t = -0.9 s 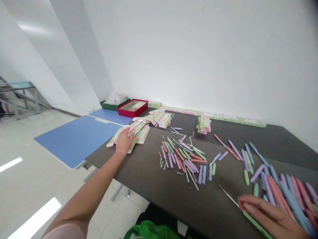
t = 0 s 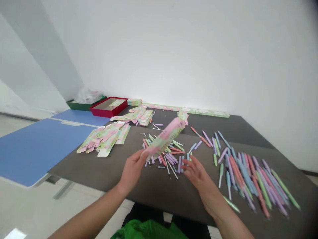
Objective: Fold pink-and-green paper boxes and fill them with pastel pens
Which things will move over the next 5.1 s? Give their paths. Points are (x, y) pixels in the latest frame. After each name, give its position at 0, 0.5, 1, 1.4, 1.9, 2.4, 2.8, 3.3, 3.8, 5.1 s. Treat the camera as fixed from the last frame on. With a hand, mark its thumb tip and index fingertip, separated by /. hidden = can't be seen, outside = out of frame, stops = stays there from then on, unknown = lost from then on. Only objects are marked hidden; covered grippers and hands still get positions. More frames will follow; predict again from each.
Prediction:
pink-and-green paper box: (164, 139) (226, 179) (218, 179) (202, 166) (243, 187) (232, 182) (228, 181) (228, 180) (236, 182) (238, 188)
left hand: (148, 153)/(153, 149) (193, 185)/(199, 169) (219, 188)/(205, 144) (209, 178)/(185, 145) (214, 213)/(195, 163) (218, 189)/(231, 186) (207, 179)/(219, 173) (206, 175)/(217, 169) (204, 184)/(208, 168) (221, 188)/(222, 180)
right hand: (186, 171)/(189, 156) (233, 185)/(218, 173) (212, 200)/(216, 170) (226, 196)/(254, 182) (283, 190)/(248, 169) (243, 172)/(224, 168) (234, 176)/(220, 171) (236, 174)/(220, 169) (242, 174)/(227, 172) (254, 185)/(232, 176)

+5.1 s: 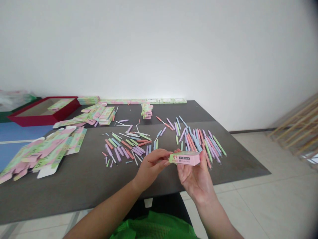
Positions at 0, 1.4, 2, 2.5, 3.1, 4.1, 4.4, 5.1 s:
pink-and-green paper box: (185, 158) (186, 158) (179, 159) (181, 158) (185, 157) (235, 171) (241, 175) (239, 174)
left hand: (170, 163)/(173, 156) (171, 159)/(179, 156) (170, 161)/(170, 160) (169, 167)/(178, 160) (168, 166)/(175, 157) (175, 141)/(176, 141) (189, 143)/(194, 147) (188, 147)/(187, 146)
right hand: (197, 152)/(183, 150) (199, 147)/(184, 147) (192, 149)/(178, 149) (192, 147)/(181, 149) (196, 147)/(184, 148) (229, 170)/(230, 164) (237, 171)/(233, 167) (235, 171)/(231, 167)

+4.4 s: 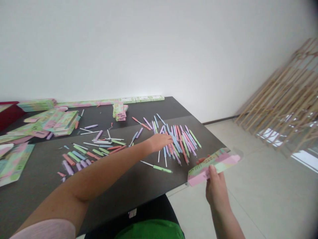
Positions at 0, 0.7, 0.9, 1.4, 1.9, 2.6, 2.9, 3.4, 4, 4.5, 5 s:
pink-and-green paper box: (213, 167) (211, 166) (208, 165) (178, 158) (181, 188) (186, 193) (187, 192) (185, 192) (186, 193) (184, 191) (181, 190)
bunch of pastel pens: hidden hidden hidden (155, 125) (152, 137) (151, 139) (155, 141) (156, 142) (157, 141) (165, 142) (169, 149)
left hand: (166, 142)/(172, 145) (167, 146)/(165, 146) (165, 140)/(163, 139) (160, 115)/(162, 124) (156, 127)/(157, 133) (158, 133)/(160, 137) (165, 137)/(167, 140) (168, 140)/(171, 140) (168, 136)/(171, 138) (175, 137)/(171, 147) (180, 157)/(181, 166)
right hand: (208, 165)/(206, 160) (207, 164)/(205, 159) (204, 164)/(199, 161) (173, 167)/(184, 152) (190, 178)/(161, 180) (193, 177)/(162, 190) (194, 176)/(164, 188) (194, 177)/(163, 189) (194, 177)/(163, 189) (194, 177)/(163, 186) (193, 176)/(162, 184)

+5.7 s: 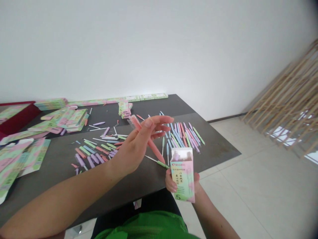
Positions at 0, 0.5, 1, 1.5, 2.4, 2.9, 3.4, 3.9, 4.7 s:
pink-and-green paper box: (183, 178) (179, 185) (189, 186) (198, 187) (207, 183) (208, 183) (195, 182) (191, 184) (190, 182)
coral pink pen: (149, 141) (167, 153) (184, 163) (195, 168) hidden hidden hidden hidden hidden
lavender pen: hidden hidden hidden (180, 151) (180, 151) (184, 146) (189, 143) (189, 156) hidden
left hand: (152, 119)/(170, 120) (181, 146)/(190, 142) (164, 150)/(170, 137) (170, 141)/(176, 139) (175, 152)/(175, 153) (182, 147)/(182, 146) (187, 143)/(184, 140) (185, 163)/(190, 146) (177, 164)/(183, 157)
right hand: (199, 176)/(168, 176) (194, 181)/(162, 182) unknown

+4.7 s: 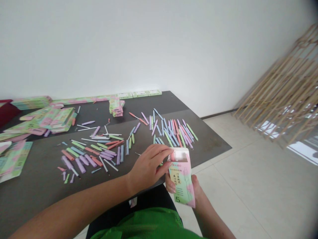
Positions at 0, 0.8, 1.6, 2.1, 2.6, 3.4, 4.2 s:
pink-and-green paper box: (181, 179) (176, 184) (172, 190) (173, 188) (170, 186) (170, 187) (162, 160)
left hand: (169, 162)/(175, 155) (170, 162)/(176, 156) (169, 165)/(170, 165) (163, 167)/(170, 156) (160, 162)/(167, 159) (158, 166)/(166, 159) (169, 188)/(167, 156)
right hand: (196, 176)/(168, 176) (187, 174)/(158, 180) (180, 176)/(155, 185) (180, 171)/(159, 183) (179, 173)/(154, 182) (176, 171)/(155, 181) (166, 146)/(152, 149)

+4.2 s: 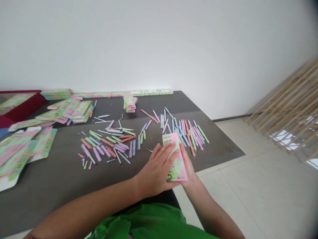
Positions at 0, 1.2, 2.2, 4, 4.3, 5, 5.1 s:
pink-and-green paper box: (176, 157) (113, 106) (116, 106) stops
stack of pink-and-green boxes: (130, 103) (130, 103) hidden (136, 105) (134, 105) stops
left hand: (180, 185)/(180, 153) (115, 110)/(117, 108) unknown
right hand: (178, 144)/(165, 146) (159, 131)/(156, 130) unknown

